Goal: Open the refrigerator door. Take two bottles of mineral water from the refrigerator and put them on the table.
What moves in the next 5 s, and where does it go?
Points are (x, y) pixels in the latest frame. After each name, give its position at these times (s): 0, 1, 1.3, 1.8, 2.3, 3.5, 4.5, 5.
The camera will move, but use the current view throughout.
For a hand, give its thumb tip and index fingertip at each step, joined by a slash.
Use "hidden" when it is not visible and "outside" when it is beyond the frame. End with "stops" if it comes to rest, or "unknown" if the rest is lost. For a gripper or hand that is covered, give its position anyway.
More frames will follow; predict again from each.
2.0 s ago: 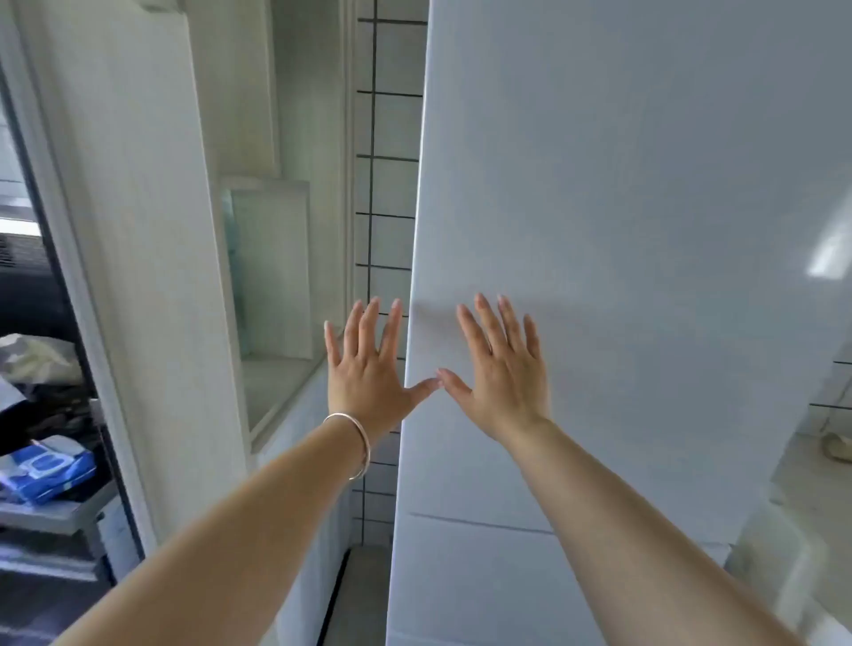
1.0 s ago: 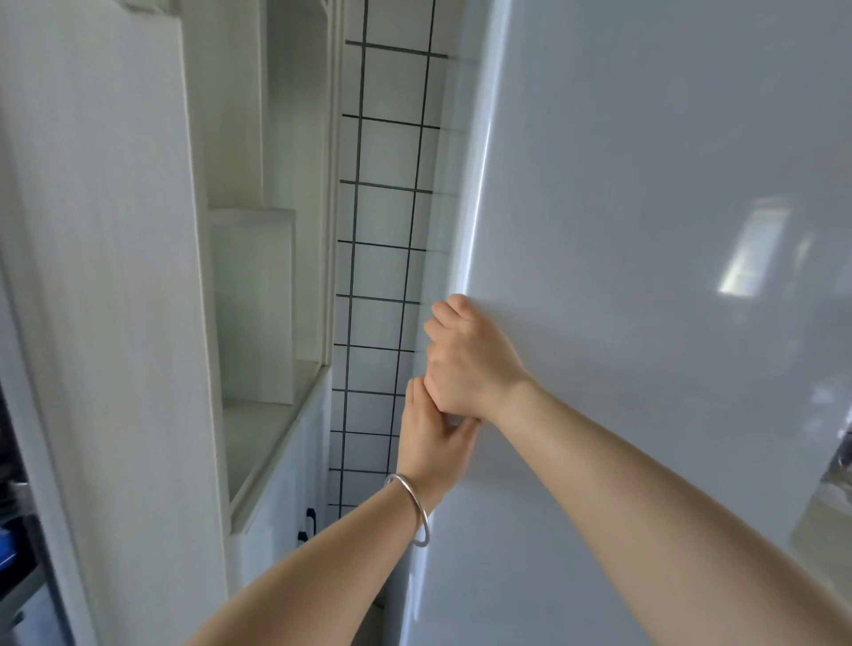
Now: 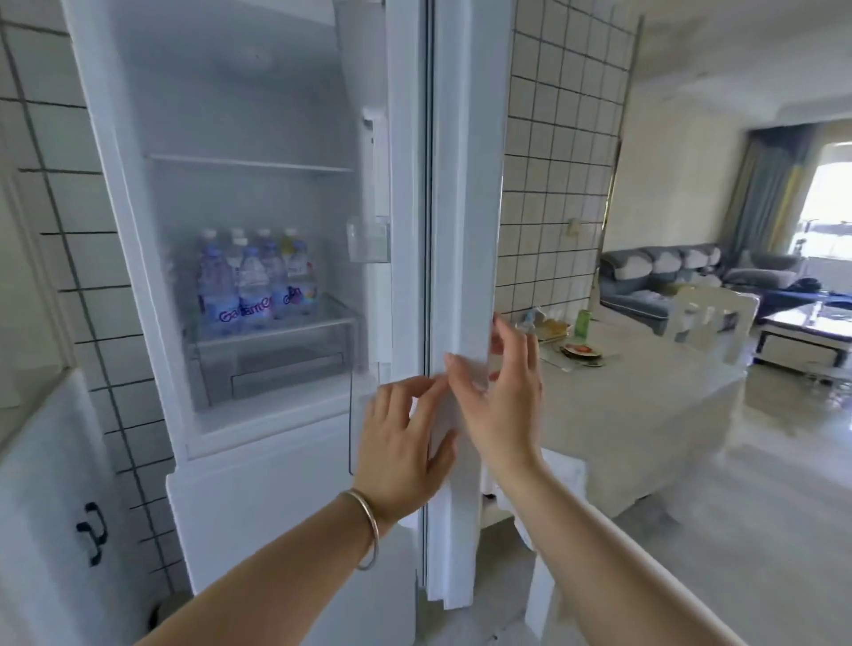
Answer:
white upper refrigerator door: (433, 280) (504, 244) (508, 243) (509, 242) (531, 242) (375, 302) stops
blue-capped Ganten water bottle: (218, 290) hidden hidden hidden hidden (225, 292) (227, 294) (306, 333)
blue-capped Ganten water bottle: (254, 289) hidden hidden hidden hidden (261, 290) (270, 285) (354, 331)
left hand: (454, 425)/(443, 372) (628, 377)/(657, 333) (638, 361)/(661, 329) (634, 351)/(651, 320) (620, 362)/(637, 337) (238, 307)/(223, 310) (245, 279)/(225, 281) (326, 328)/(307, 322)
right hand: (450, 352)/(487, 313) (655, 301)/(671, 299) (655, 292)/(671, 296) (654, 285)/(668, 291) (657, 297)/(673, 291) (254, 301)/(272, 290) (248, 286)/(268, 273) (339, 334)/(374, 323)

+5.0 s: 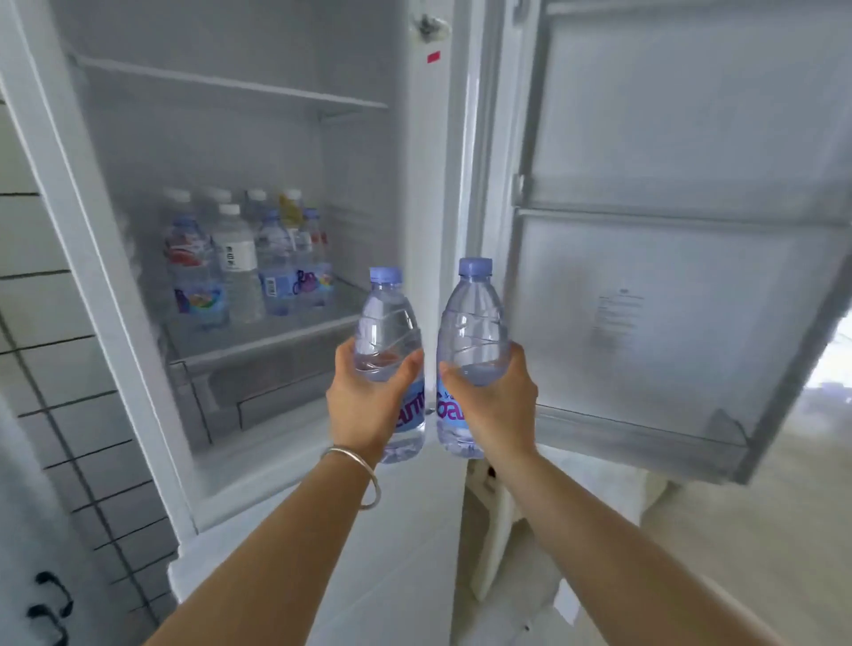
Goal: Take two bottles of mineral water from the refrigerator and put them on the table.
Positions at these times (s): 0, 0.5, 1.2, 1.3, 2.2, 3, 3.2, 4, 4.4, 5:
blue-capped Ganten water bottle: (390, 364) (781, 477) outside outside (734, 308) (539, 315) (512, 316) (477, 323) stops
blue-capped Ganten water bottle: (471, 358) outside outside outside (771, 299) (557, 306) (529, 310) (495, 315) stops
left hand: (418, 352)/(380, 341) outside/(739, 425) outside outside (757, 298)/(714, 302) (549, 306)/(528, 314) (522, 310)/(503, 314) (485, 322)/(473, 319) (486, 323)/(471, 321) (529, 315)/(507, 312)
right hand: (441, 363)/(481, 339) outside outside outside (762, 297)/(768, 299) (553, 307)/(554, 307) (526, 313)/(527, 311) (491, 325)/(495, 314) (495, 328)/(495, 316) (546, 309)/(541, 302)

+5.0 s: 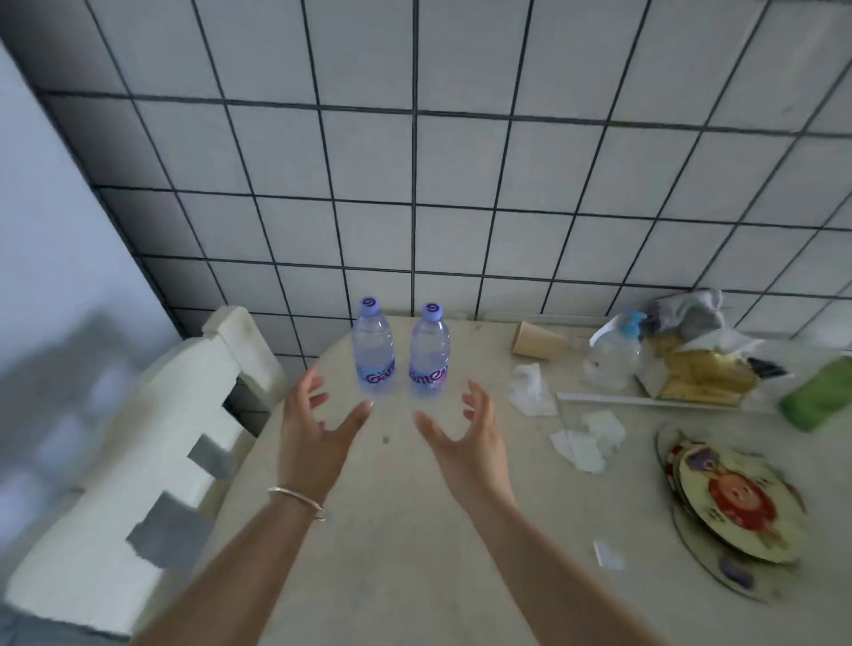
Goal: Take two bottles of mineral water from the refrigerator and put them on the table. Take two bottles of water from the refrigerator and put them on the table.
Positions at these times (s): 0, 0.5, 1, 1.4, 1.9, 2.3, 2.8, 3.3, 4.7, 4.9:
left hand: (369, 401)/(321, 367) outside unknown
right hand: (414, 415)/(465, 379) outside unknown

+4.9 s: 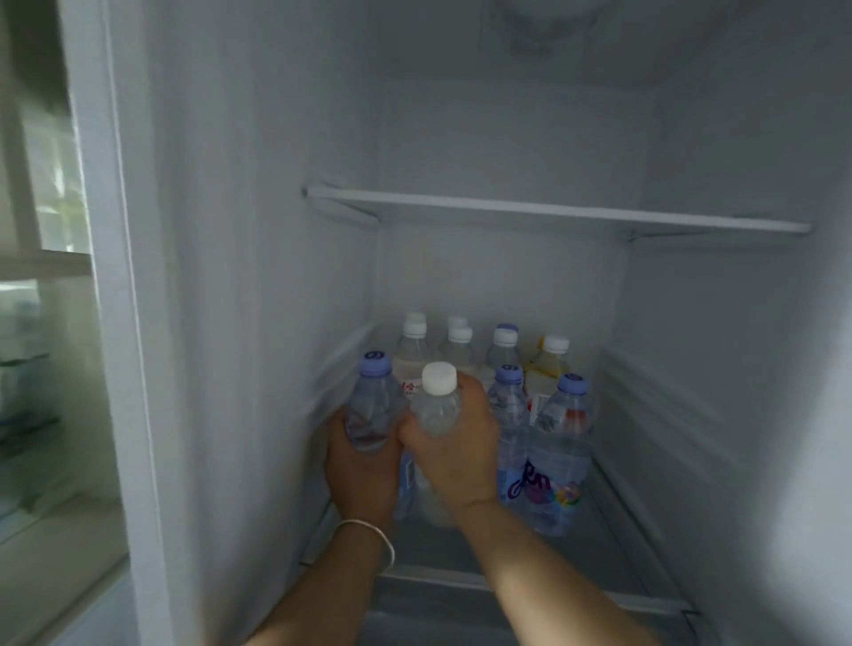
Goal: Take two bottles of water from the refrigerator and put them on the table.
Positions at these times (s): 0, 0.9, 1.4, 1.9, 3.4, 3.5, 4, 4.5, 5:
blue-capped water bottle with colorful label: (375, 426) hidden hidden hidden outside outside outside outside outside
white-capped clear water bottle with white label: (437, 440) hidden hidden hidden outside outside outside outside outside

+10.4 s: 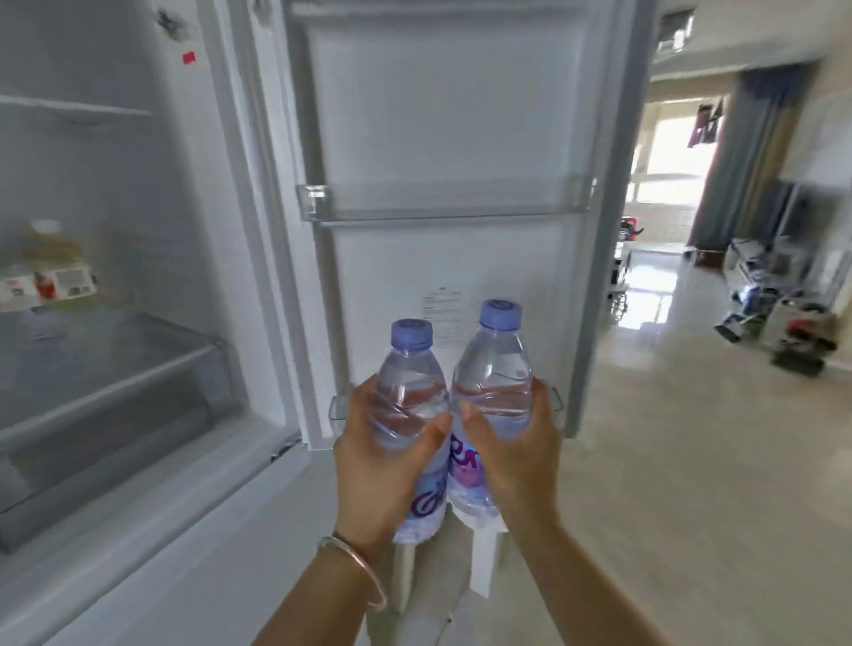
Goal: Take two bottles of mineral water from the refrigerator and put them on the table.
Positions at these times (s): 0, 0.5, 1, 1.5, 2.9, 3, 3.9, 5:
blue-capped water bottle with purple lettering: (410, 429) (746, 412) (686, 339) (589, 306) (363, 346) stops
blue-capped water bottle with colorful label: (490, 410) (806, 408) (721, 335) (610, 301) (380, 325) (377, 327) (379, 335) (379, 335)
left hand: (456, 420)/(405, 379) (794, 394)/(729, 378) (703, 324)/(681, 326) (599, 293)/(583, 294) (373, 337)/(357, 345) (370, 340)/(352, 345) (383, 324)/(354, 333) (566, 331)/(541, 330)
right hand: (457, 407)/(496, 373) (776, 396)/(811, 388) (708, 322)/(726, 319) (601, 292)/(609, 290) (376, 332)/(378, 320) (373, 334)/(375, 321) (394, 326)/(393, 311) (575, 321)/(570, 309)

